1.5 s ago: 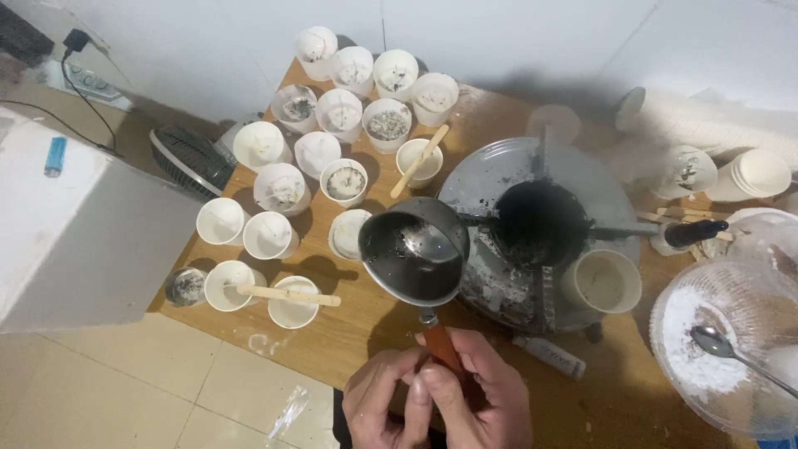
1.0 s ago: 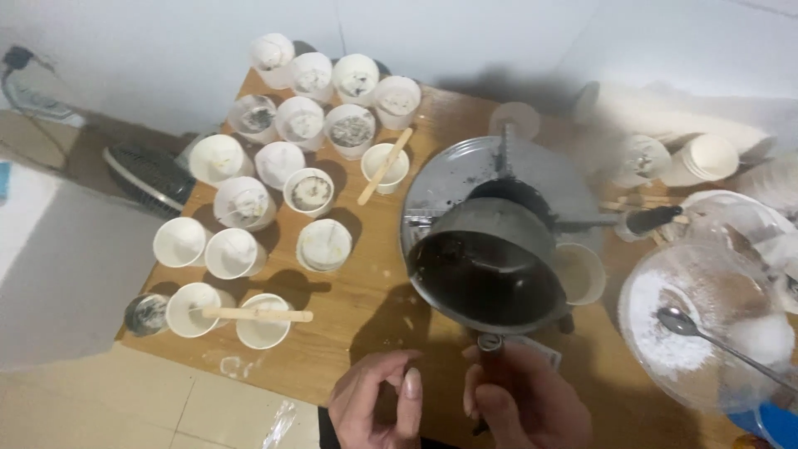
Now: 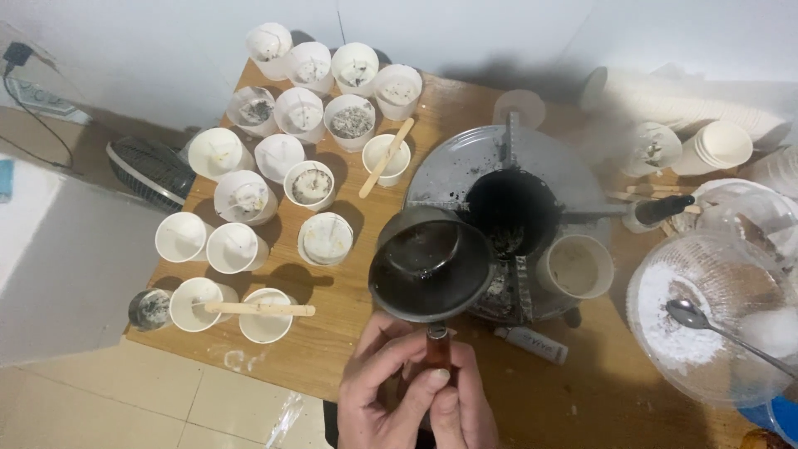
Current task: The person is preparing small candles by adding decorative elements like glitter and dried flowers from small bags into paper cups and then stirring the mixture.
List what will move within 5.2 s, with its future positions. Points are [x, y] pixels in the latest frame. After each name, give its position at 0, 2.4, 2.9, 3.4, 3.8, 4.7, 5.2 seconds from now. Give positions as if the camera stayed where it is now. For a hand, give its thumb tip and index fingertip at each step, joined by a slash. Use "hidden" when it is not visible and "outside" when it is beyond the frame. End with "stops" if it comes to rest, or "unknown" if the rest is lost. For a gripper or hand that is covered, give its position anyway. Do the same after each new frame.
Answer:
small metal pot with wooden handle: [431, 267] [399, 293] stops
clear bag of yellow dried flowers: hidden [639, 133] [629, 141] [678, 113] [705, 119] [373, 256] [373, 268]
right hand: [446, 390]/[412, 356] [696, 107]/[714, 146] [631, 124]/[656, 135] [709, 71]/[734, 95] [773, 93]/[797, 113] [627, 121]/[624, 100] [592, 160]/[616, 141]

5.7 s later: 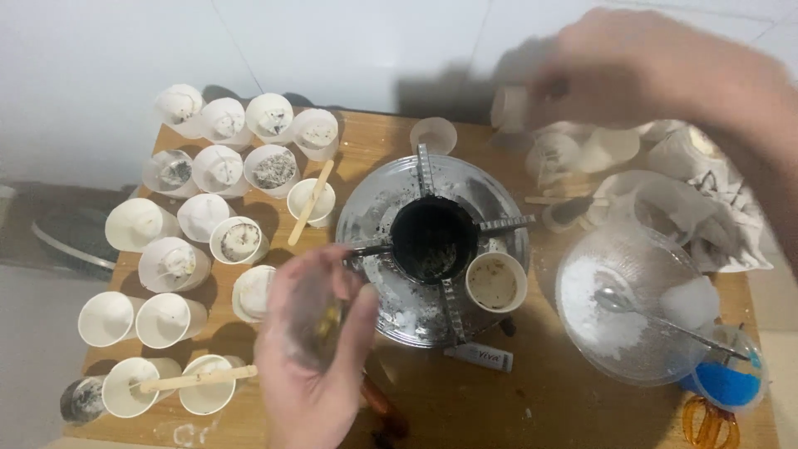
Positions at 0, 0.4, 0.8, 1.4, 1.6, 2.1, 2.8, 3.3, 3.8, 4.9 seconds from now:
clear bag of yellow dried flowers: [318, 322] [424, 254] [400, 270] [410, 254] [409, 249] [401, 238] [434, 224] [472, 243] [474, 244] [490, 259]
small clear bag of dark flakes: [514, 135] [496, 222] [499, 234] [496, 212] [492, 205] [473, 202] [520, 229] [545, 250] [539, 250] [554, 267]
left hand: [374, 298]/[356, 262] [499, 250]/[470, 211] [469, 258]/[449, 240] [479, 240]/[462, 225] [471, 231]/[453, 214] [459, 226]/[440, 213] [497, 235]/[488, 219] [523, 256]/[517, 244] [524, 268]/[510, 247] [536, 283]/[527, 257]
right hand: [540, 105]/[533, 125] [544, 214]/[546, 213] [544, 248]/[557, 210] [559, 174]/[556, 199] [573, 158]/[549, 184] [515, 190]/[536, 206] [549, 245]/[562, 246] [554, 255]/[576, 259] [544, 245]/[571, 255] [563, 261]/[590, 274]

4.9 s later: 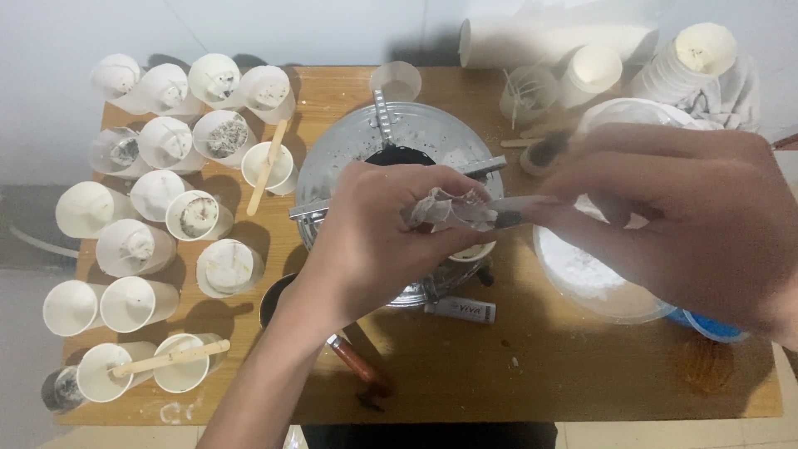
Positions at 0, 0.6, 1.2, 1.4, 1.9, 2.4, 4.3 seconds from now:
clear bag of yellow dried flowers: [443, 210] [443, 201] [436, 201] [436, 205] [435, 209] [405, 228] [412, 236]
small clear bag of dark flakes: [511, 211] [503, 204] [494, 208] [491, 209] [486, 208] [483, 199] [462, 192]
long metal spoon: [627, 244] [627, 244] [627, 244] [627, 244] [627, 244] [627, 244] [539, 192]
left hand: [496, 231]/[484, 204] [487, 215]/[481, 195] [469, 214]/[468, 199] [472, 217]/[463, 200] [450, 213]/[463, 197] [434, 218]/[445, 204] [431, 218]/[432, 196]
right hand: [524, 204]/[555, 216] [519, 204]/[556, 203] [504, 212]/[535, 210] [504, 209]/[529, 210] [499, 211]/[526, 207] unknown

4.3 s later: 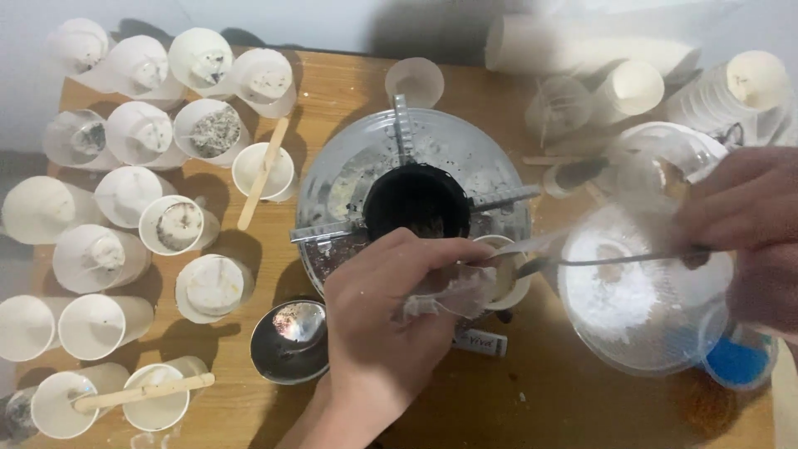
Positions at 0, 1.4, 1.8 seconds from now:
small clear bag of dark flakes: [521, 248] [506, 236] [501, 238]
long metal spoon: [617, 261] [547, 233] [540, 231]
left hand: [478, 273]/[485, 250] [469, 269]/[473, 248] [458, 270]/[468, 249]
right hand: [724, 270]/[716, 240] [601, 227]/[542, 229] [573, 147]/[563, 199]

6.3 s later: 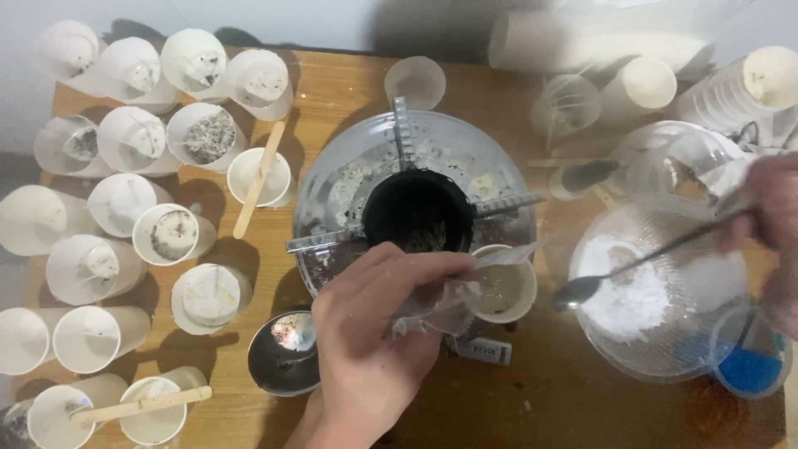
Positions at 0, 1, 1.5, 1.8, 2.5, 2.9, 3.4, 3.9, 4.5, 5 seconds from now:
clear bag of yellow dried flowers: [439, 311] [439, 306] [444, 309] [447, 309] [439, 325] [444, 341] [440, 338] [446, 344] [445, 329] [440, 318]
small clear bag of dark flakes: [504, 257] [506, 253] [510, 255] [515, 256] [515, 263] [524, 277] [525, 271] [530, 278] [526, 264] [530, 248]
long metal spoon: [651, 256] [659, 300] [693, 339] [699, 372] [731, 267] outside outside outside outside outside
left hand: [447, 296]/[468, 265] [466, 283]/[468, 268] [468, 288]/[476, 270] [469, 291]/[477, 272] [477, 298]/[472, 279] [485, 309]/[485, 291] [484, 304]/[485, 288] [486, 309]/[490, 288] [489, 289]/[493, 282] [475, 290]/[485, 274]
right hand: [743, 210]/[738, 247] [732, 343]/[714, 295] [699, 232]/[667, 299] [729, 247]/[687, 283] [792, 326]/[794, 224] [772, 246]/[758, 249] [765, 321]/[748, 323] [719, 298]/[716, 331] outside outside

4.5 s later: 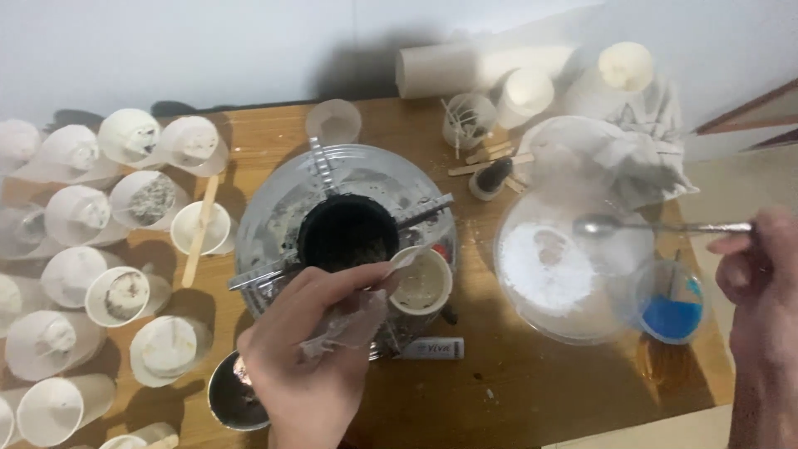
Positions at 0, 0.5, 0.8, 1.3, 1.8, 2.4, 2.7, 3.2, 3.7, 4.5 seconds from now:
clear bag of yellow dried flowers: [349, 324] [345, 316] [336, 316] [347, 310] [342, 309] [341, 309] [341, 311] [344, 319] [350, 331] [353, 341]
small clear bag of dark flakes: [409, 257] [411, 243] [413, 244] [431, 251] [424, 251] [423, 252] [420, 252] [420, 254] [429, 262] [431, 267]
long metal spoon: [667, 227] [629, 216] [626, 232] stops
left hand: [384, 284]/[383, 277] [372, 287]/[377, 272] [382, 284]/[376, 276] [387, 286]/[392, 273] [380, 289]/[385, 273] [373, 291]/[382, 272] [369, 286]/[377, 270] [374, 291]/[375, 276] [384, 299]/[382, 283] [382, 305]/[387, 292]
right hand: [762, 217]/[730, 254] [687, 170]/[696, 197] [743, 171]/[734, 152] [431, 275]/[431, 240] [412, 275]/[411, 263] [410, 281]/[409, 248] [401, 280]/[396, 254] [404, 277]/[404, 252] [411, 287]/[414, 263] [418, 291]/[425, 269]

